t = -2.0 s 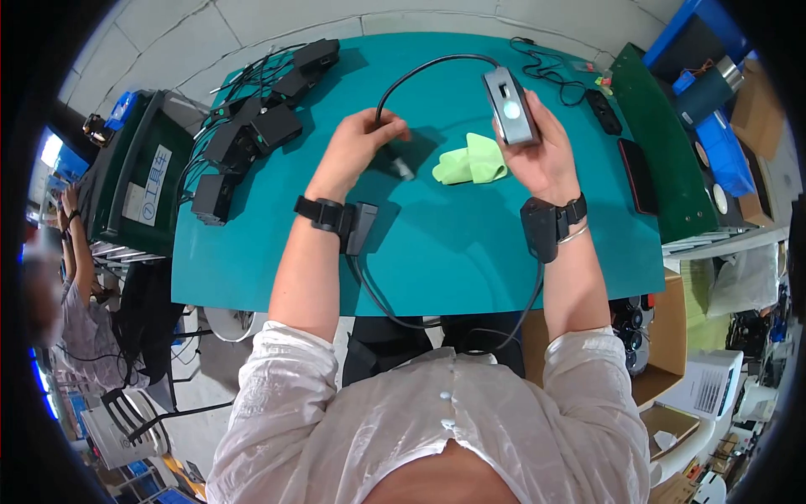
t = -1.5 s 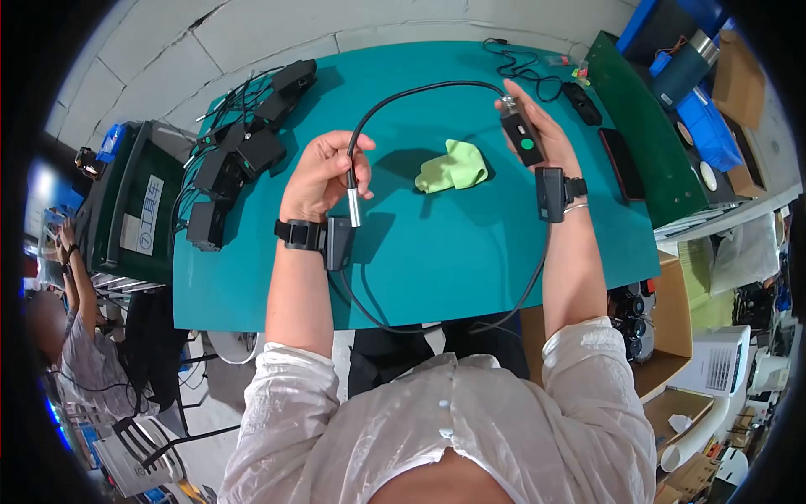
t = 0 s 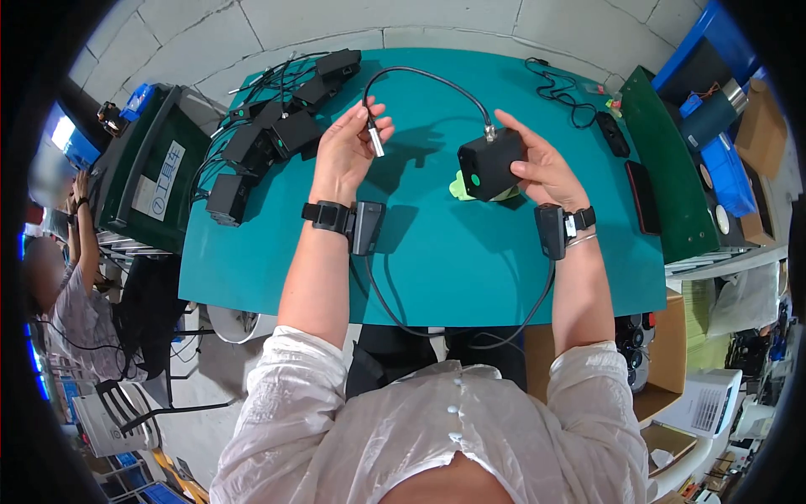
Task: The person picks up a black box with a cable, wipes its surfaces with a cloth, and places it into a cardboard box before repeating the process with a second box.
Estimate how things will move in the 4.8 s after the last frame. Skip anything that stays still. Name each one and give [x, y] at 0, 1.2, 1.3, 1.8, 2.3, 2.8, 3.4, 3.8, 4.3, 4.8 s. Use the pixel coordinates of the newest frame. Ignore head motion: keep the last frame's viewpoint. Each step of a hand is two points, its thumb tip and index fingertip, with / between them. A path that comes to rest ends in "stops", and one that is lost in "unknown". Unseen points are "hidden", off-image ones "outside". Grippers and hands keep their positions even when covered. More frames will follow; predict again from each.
black box with cable: [491, 164] [483, 136] [481, 137] [471, 144] [473, 143] [510, 123] [726, 382] [649, 394] [568, 402] [562, 407]
left hand: [361, 110]/[372, 101] [401, 117]/[409, 114] [400, 117]/[408, 111] [399, 116]/[408, 105] [402, 118]/[413, 108] [418, 124]/[426, 115] [416, 133]/[433, 131] [390, 122]/[402, 119] unknown
right hand: [512, 165]/[499, 114] [494, 144]/[499, 115] [490, 149]/[499, 113] [479, 161]/[484, 130] [484, 155]/[487, 126] [530, 131]/[512, 111] [722, 407]/[740, 369] [647, 405]/[658, 394] [569, 412]/[578, 400] [567, 413]/[577, 405]

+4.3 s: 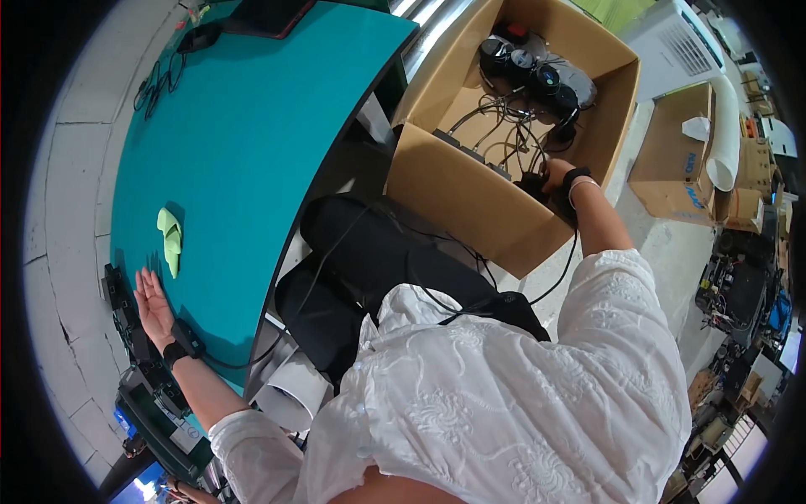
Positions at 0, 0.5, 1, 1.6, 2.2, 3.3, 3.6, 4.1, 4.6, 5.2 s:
black box with cable: [141, 344] [141, 344] [141, 344] [141, 344] [119, 344] [145, 272] [145, 280] [147, 274] [146, 263] [145, 277]
light green cloth: [170, 238] [170, 238] [170, 238] [170, 238] [170, 238] [170, 238] [170, 238] [148, 231] [138, 289] [131, 257]
right hand: [542, 193]/[541, 172] [548, 192]/[550, 173] [543, 172]/[545, 165] [438, 138]/[451, 140] [147, 296]/[144, 280] [124, 285]/[124, 273] [141, 277]/[134, 261] [150, 249]/[140, 247] [145, 308]/[122, 302] [133, 275]/[117, 286]

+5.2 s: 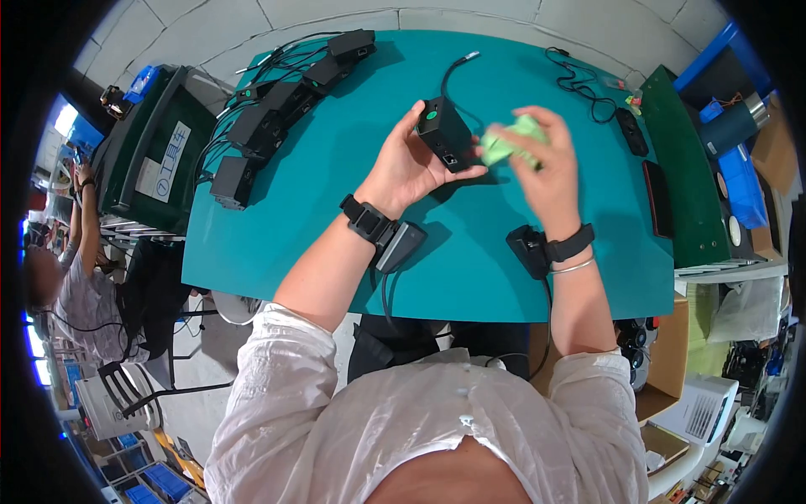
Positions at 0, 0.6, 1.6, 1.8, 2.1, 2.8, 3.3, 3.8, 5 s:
black box with cable: [446, 134] [465, 159] [429, 127] [440, 132] [446, 122] [453, 120] [460, 141] [466, 138] [472, 156]
light green cloth: [513, 141] [481, 154] [524, 132] [458, 153] [547, 133] [528, 137] [474, 124] [496, 133] [480, 136]
left hand: [422, 104]/[461, 117] [448, 121]/[468, 135] [416, 111]/[462, 108] [426, 124]/[462, 121] [422, 122]/[455, 109] [416, 108]/[446, 104] [435, 122]/[462, 120] [440, 120]/[471, 119] [480, 166]/[474, 146]
right hand: [506, 155]/[495, 128] [471, 170]/[464, 144] [518, 142]/[511, 120] [477, 164]/[462, 148] [537, 130]/[538, 114] [528, 147]/[517, 124] [472, 163]/[474, 114] [496, 154]/[509, 115] [490, 150]/[483, 128]

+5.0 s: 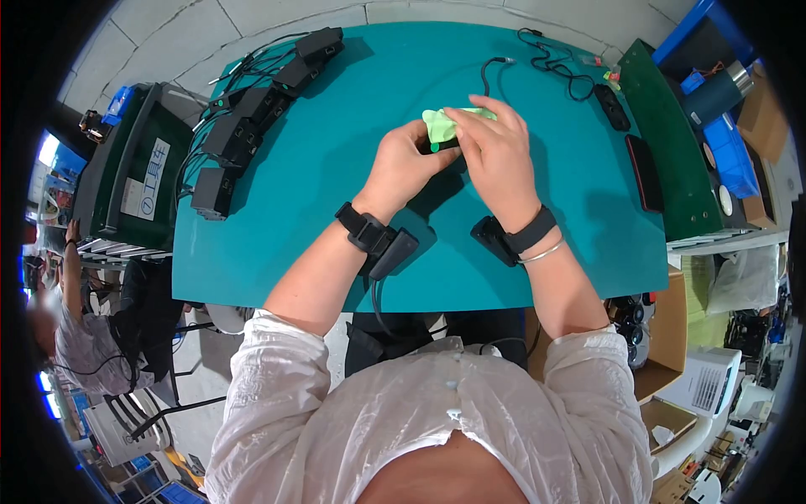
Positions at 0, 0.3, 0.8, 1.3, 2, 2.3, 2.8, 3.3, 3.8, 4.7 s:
black box with cable: [446, 144] [446, 156] [454, 125] [440, 129] [440, 151] [457, 168] [417, 129] [316, 114] [297, 118] [346, 86]
light green cloth: [451, 122] [431, 130] [451, 136] [489, 118] [511, 149] [521, 165] stops
left hand: [454, 153]/[447, 133] [450, 146]/[446, 119] [411, 113]/[441, 121] [409, 119]/[430, 114] [426, 137]/[432, 105] [439, 146]/[447, 126] [389, 113]/[405, 119] [311, 100]/[321, 111] [289, 104]/[299, 115] [317, 93]/[336, 90]
right hand: [463, 136]/[454, 114] [454, 145]/[437, 135] [435, 183]/[425, 170] [508, 115]/[499, 96] [485, 117]/[483, 107] [485, 116]/[466, 120] [563, 99]/[547, 94] [575, 92]/[554, 88] [552, 99]/[527, 94] [535, 103]/[528, 89]

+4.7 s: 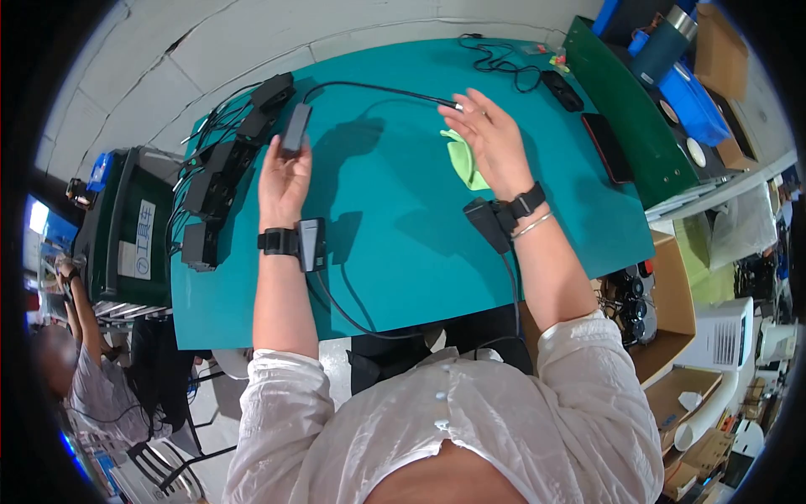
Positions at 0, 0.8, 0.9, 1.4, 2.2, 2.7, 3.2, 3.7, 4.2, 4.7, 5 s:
black box with cable: [296, 130] [416, 178] [429, 176] [487, 115] [468, 125] [465, 117] [439, 114] [446, 105] [453, 101] [441, 182] [428, 144]
left hand: [274, 140]/[290, 134] [349, 149]/[347, 120] [358, 160]/[366, 143] [346, 162]/[358, 152] [266, 143]/[282, 119] [265, 135]/[289, 114] [279, 133]/[297, 124] [286, 131]/[304, 133] [284, 131]/[304, 129] [249, 145]/[268, 130] [327, 138]/[345, 118]
right hand: [470, 106]/[465, 94] [432, 169]/[408, 133] [441, 167]/[417, 131] [505, 97]/[501, 81] [489, 103]/[471, 92] [482, 106]/[464, 110] [461, 113]/[438, 123] [466, 105]/[432, 132] [465, 108]/[434, 132] [442, 158]/[423, 139] [437, 130]/[431, 112]

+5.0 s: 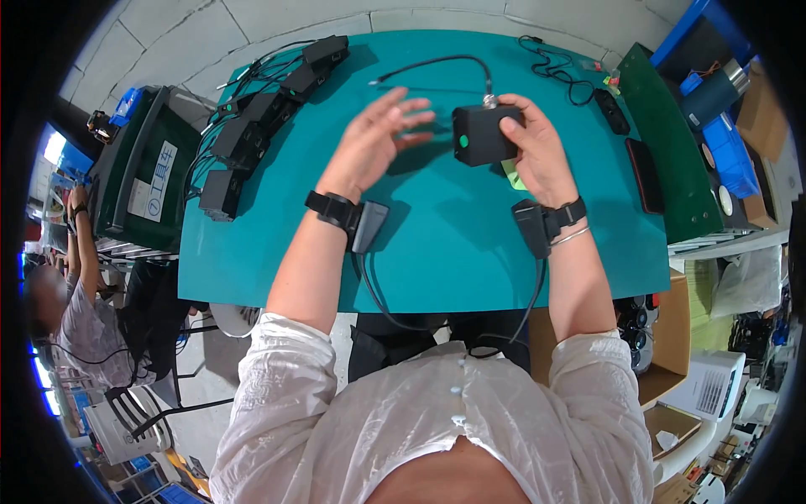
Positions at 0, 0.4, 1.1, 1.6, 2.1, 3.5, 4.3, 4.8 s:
black box with cable: [487, 135] [448, 177] [388, 97] [444, 120] [487, 145] [685, 427] [608, 317] [567, 309]
left hand: [388, 105]/[406, 90] [447, 175]/[455, 144] [364, 98]/[378, 89] [438, 130]/[429, 106] [403, 105]/[415, 95] [438, 153]/[452, 132] [383, 119]/[395, 110] [368, 115]/[385, 105]
right hand: [500, 123]/[496, 104] [485, 131]/[482, 109] [494, 129]/[481, 111] [473, 129]/[465, 105] [503, 120]/[460, 135] [709, 420]/[719, 364] [606, 323]/[616, 315] [570, 316]/[574, 312]

